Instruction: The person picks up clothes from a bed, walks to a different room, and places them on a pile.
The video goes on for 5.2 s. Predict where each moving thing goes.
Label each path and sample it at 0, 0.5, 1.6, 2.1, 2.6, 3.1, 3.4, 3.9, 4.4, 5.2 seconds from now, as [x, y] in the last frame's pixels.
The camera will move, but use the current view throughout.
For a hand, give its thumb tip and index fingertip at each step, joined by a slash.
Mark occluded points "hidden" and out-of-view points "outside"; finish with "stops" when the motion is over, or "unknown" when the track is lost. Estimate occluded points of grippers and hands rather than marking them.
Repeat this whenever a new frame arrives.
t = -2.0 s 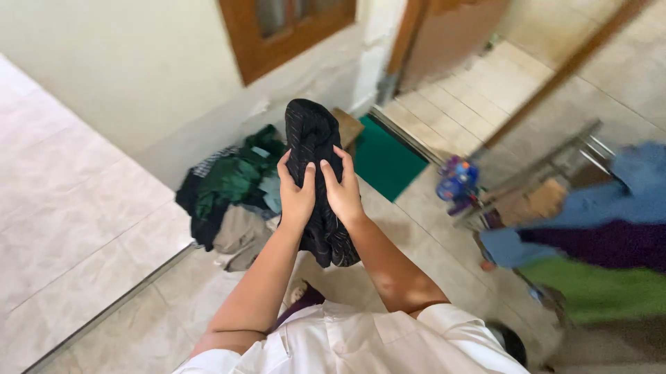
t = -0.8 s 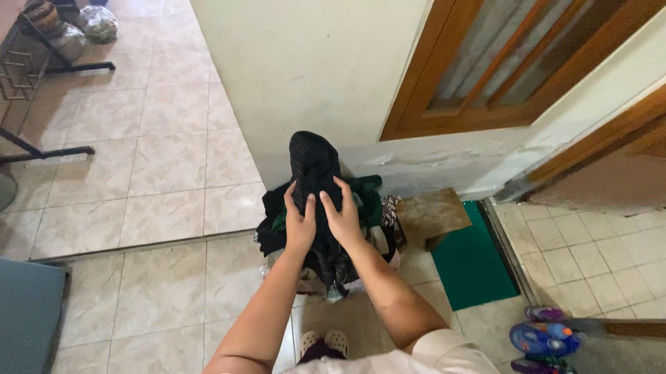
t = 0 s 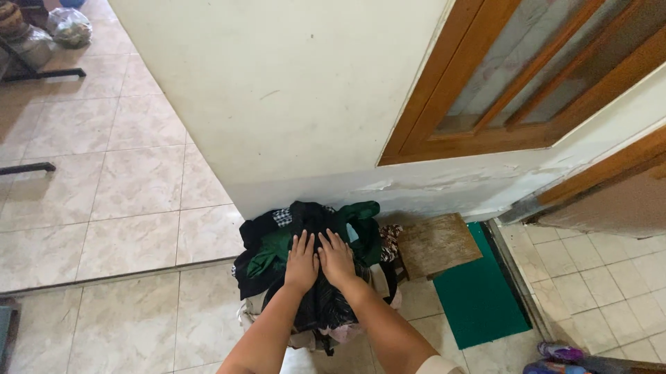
left hand: [315, 255]/[312, 234] [319, 262]/[315, 241] [304, 312]/[314, 293] [310, 337]/[323, 312] [322, 354]/[333, 328] outside/[249, 363] outside outside outside outside
right hand: [319, 248]/[321, 233] [323, 255]/[325, 238] [361, 313]/[340, 290] [374, 339]/[349, 311] [383, 345]/[357, 319] [303, 370]/[278, 353] outside outside outside outside

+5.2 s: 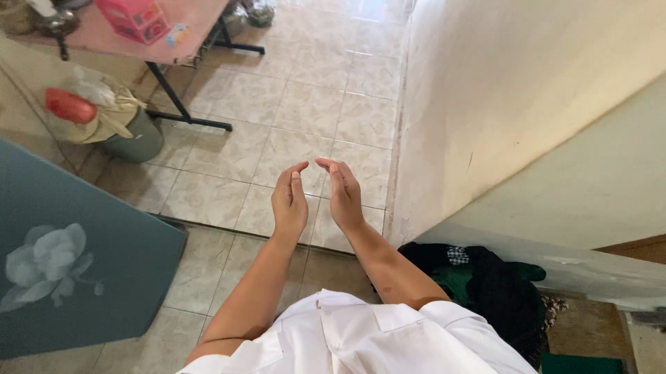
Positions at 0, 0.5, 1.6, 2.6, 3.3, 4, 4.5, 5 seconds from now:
left hand: [295, 173]/[305, 164] [330, 99]/[340, 96] outside outside outside outside outside outside
right hand: [334, 167]/[318, 161] [360, 104]/[350, 100] outside outside outside outside outside outside

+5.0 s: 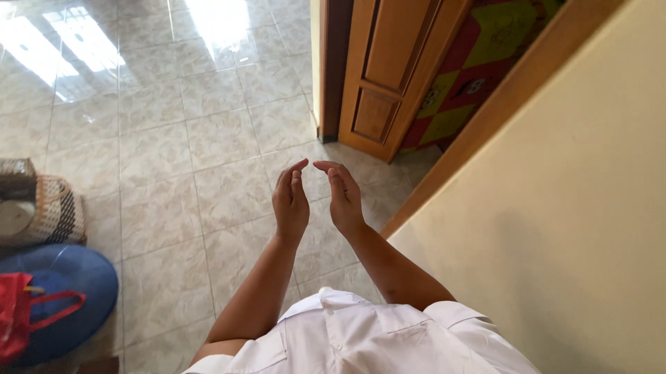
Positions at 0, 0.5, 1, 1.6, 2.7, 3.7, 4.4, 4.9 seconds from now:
left hand: [294, 173]/[305, 162] [308, 93]/[317, 89] [333, 39]/[341, 39] [417, 16]/[426, 20] [548, 31]/[556, 37] outside outside outside
right hand: [333, 171]/[318, 164] [339, 98]/[328, 94] [354, 45]/[348, 40] [434, 30]/[431, 26] [560, 47]/[558, 47] outside outside outside

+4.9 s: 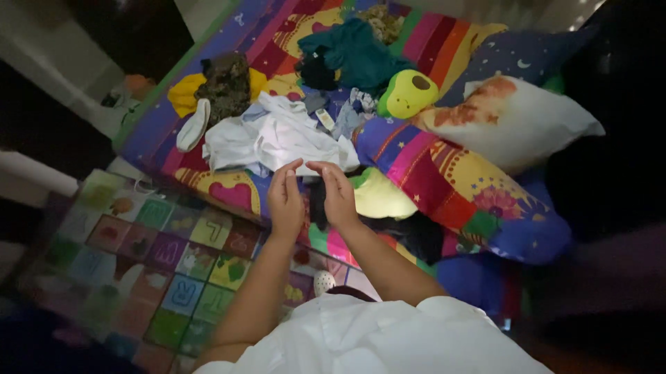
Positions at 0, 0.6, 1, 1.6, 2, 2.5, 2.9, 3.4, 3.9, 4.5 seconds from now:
white garment: [281, 140] [281, 140] [281, 140] [281, 140] [274, 136] [281, 143] [273, 130] [282, 122] [299, 114] [305, 129]
left hand: [289, 173]/[299, 163] [269, 100]/[280, 95] [244, 77]/[256, 75] [284, 83]/[293, 83] [321, 125]/[325, 121] [326, 142]/[328, 129] [318, 143]/[313, 116] [290, 101]/[283, 91] [291, 94]/[279, 68] [290, 100]/[292, 88]
right hand: [327, 169]/[311, 165] [303, 101]/[291, 100] [277, 83]/[269, 81] [305, 92]/[304, 89] [335, 126]/[340, 121] [340, 154]/[343, 155] [314, 110]/[316, 110] [310, 119]/[324, 97] [299, 115]/[302, 111] [320, 119]/[332, 103]

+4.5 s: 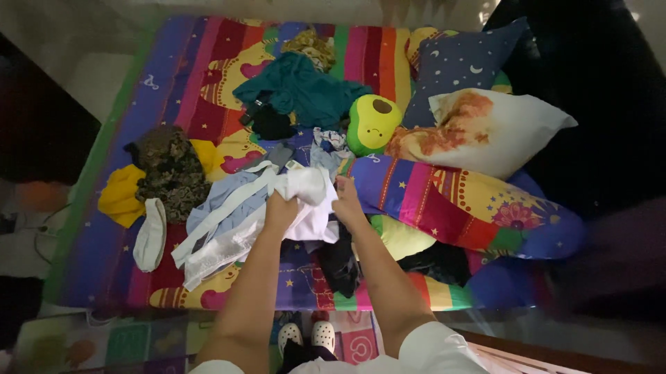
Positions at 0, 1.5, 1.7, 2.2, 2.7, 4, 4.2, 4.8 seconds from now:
white garment: [302, 203] [303, 185] [304, 183] [298, 187] [337, 212] outside outside outside
left hand: [295, 194]/[291, 179] [297, 191]/[279, 166] [299, 191]/[291, 157] [292, 187]/[275, 169] [343, 220]/[325, 195] outside outside outside
right hand: [332, 200]/[337, 177] [306, 188]/[319, 172] [309, 182]/[308, 179] [305, 185]/[303, 175] [352, 220]/[351, 207] outside outside outside

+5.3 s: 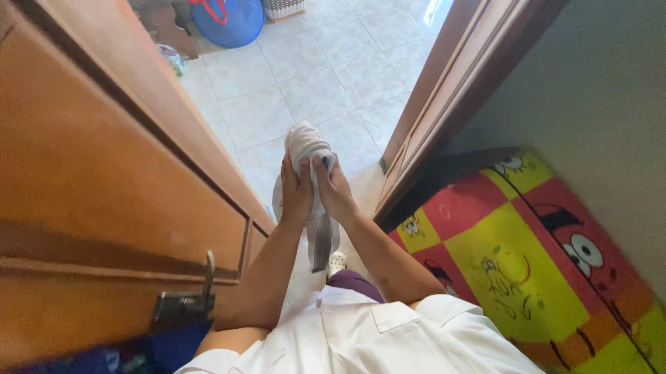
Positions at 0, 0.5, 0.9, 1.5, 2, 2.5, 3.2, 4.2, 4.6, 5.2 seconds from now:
white garment: [310, 171] [294, 83] [280, 35] outside outside outside outside outside outside outside
left hand: [304, 161]/[292, 146] [286, 78]/[278, 70] [275, 24]/[268, 16] outside outside outside outside outside outside outside
right hand: [318, 158]/[315, 150] [302, 72]/[300, 74] [290, 16]/[286, 18] outside outside outside outside outside outside outside

